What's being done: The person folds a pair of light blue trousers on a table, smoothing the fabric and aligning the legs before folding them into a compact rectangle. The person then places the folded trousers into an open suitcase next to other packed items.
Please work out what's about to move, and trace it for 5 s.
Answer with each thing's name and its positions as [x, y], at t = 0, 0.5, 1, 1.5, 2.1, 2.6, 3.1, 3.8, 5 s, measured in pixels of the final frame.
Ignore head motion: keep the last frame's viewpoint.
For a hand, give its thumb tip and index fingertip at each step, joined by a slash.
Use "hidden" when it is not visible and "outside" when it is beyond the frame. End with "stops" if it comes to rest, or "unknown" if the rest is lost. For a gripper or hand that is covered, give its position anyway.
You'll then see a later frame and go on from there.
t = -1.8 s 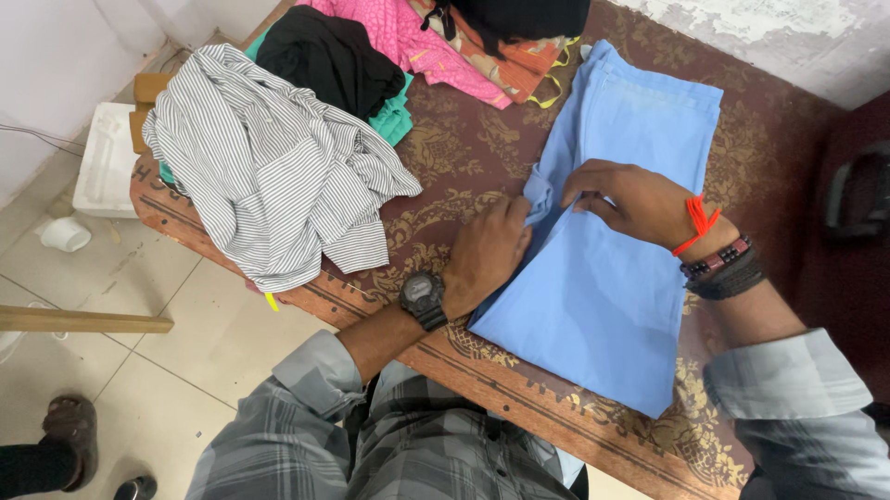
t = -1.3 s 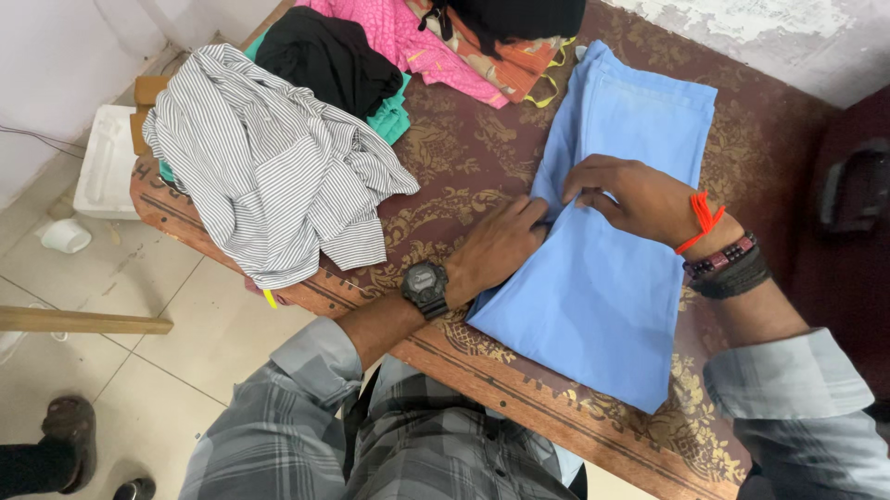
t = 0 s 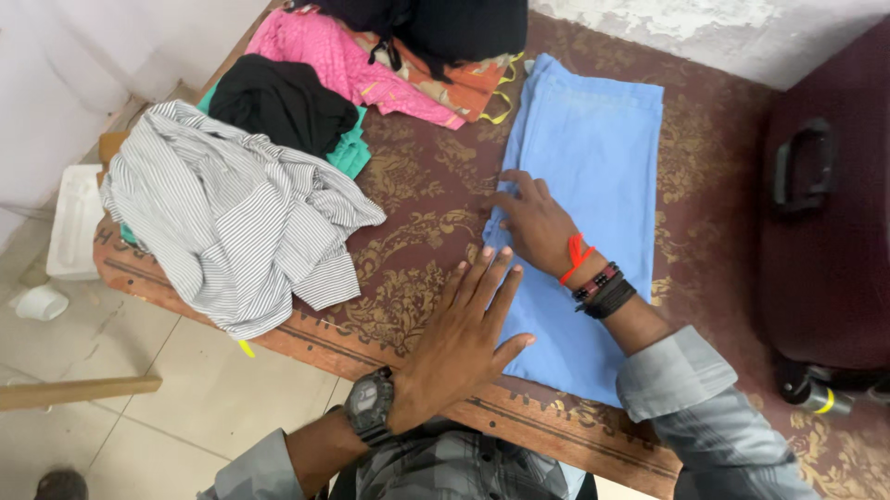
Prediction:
light blue trousers: [584, 222] [583, 213] [572, 228] [568, 221] [585, 225] [593, 229] [584, 287] [586, 211] [584, 200]
left hand: [529, 342]/[513, 271] [539, 390]/[525, 299] [542, 391]/[528, 298] [542, 392]/[526, 296] [438, 295]/[493, 271] [507, 259]/[551, 259] [457, 392]/[522, 344] [526, 184]/[524, 199] [577, 236]/[561, 165]
right hand: [506, 228]/[486, 205] [504, 217]/[485, 186] [484, 180]/[477, 132] [501, 157]/[499, 111] [675, 381]/[662, 315] [651, 322]/[620, 281] [623, 429]/[594, 376] [666, 223]/[642, 223] [592, 214]/[614, 163]

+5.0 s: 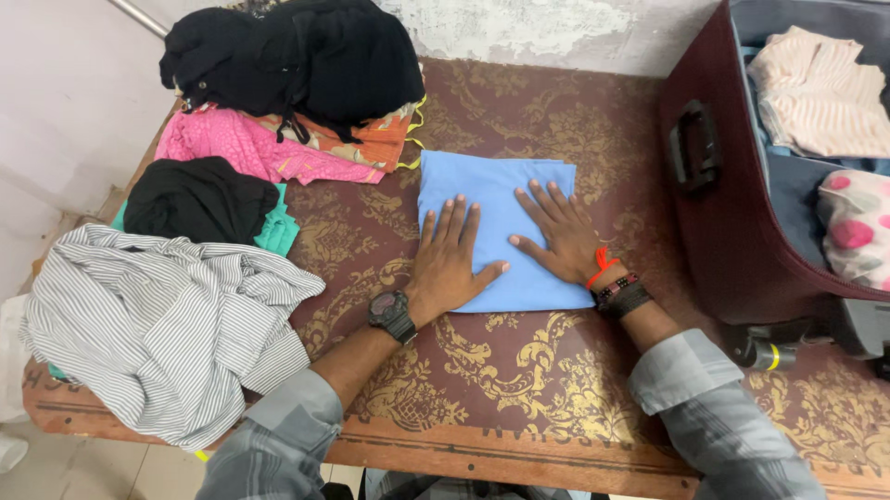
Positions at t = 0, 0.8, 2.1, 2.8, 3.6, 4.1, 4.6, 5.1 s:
light blue trousers: [501, 232] [507, 240] [516, 307] [498, 333] [453, 370] [475, 372] [657, 309] outside
left hand: [506, 266]/[474, 204] [463, 187]/[456, 186] [421, 386]/[455, 361] [442, 323]/[421, 303] [344, 342]/[357, 325] [400, 386]/[379, 342] [534, 298]/[529, 252] [840, 107]/[822, 40]
right hand: [515, 241]/[522, 189] [551, 201]/[552, 192] [580, 425]/[558, 386] [551, 350]/[554, 332] [523, 325]/[535, 318] [543, 339]/[524, 311] [804, 304]/[749, 240] outside

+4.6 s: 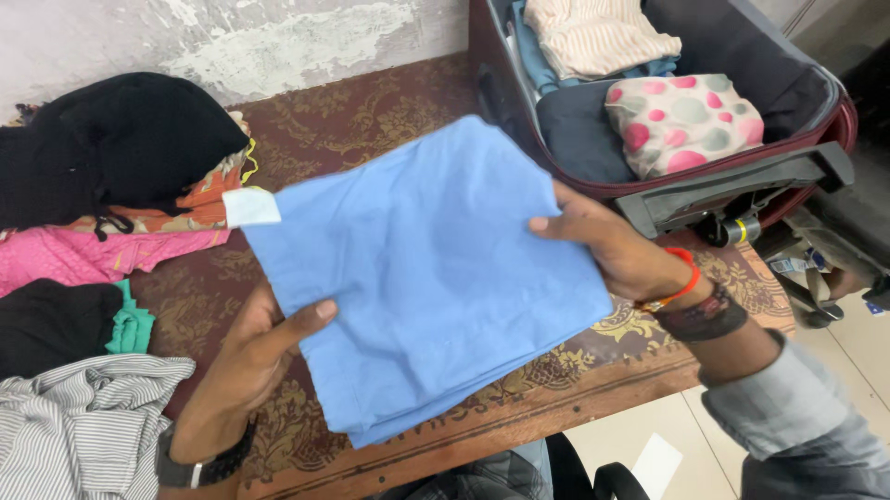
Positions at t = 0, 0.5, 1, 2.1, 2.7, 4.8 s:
light blue trousers: [424, 275] [608, 73] [648, 26] [608, 14] [594, 14] [529, 72]
left hand: [328, 306]/[333, 260] [512, 43]/outside [576, 0]/outside outside [594, 29]/outside [571, 201]/[562, 175]
right hand: [534, 224]/[502, 180] [712, 6]/[674, 5] outside outside [598, 1]/outside unknown

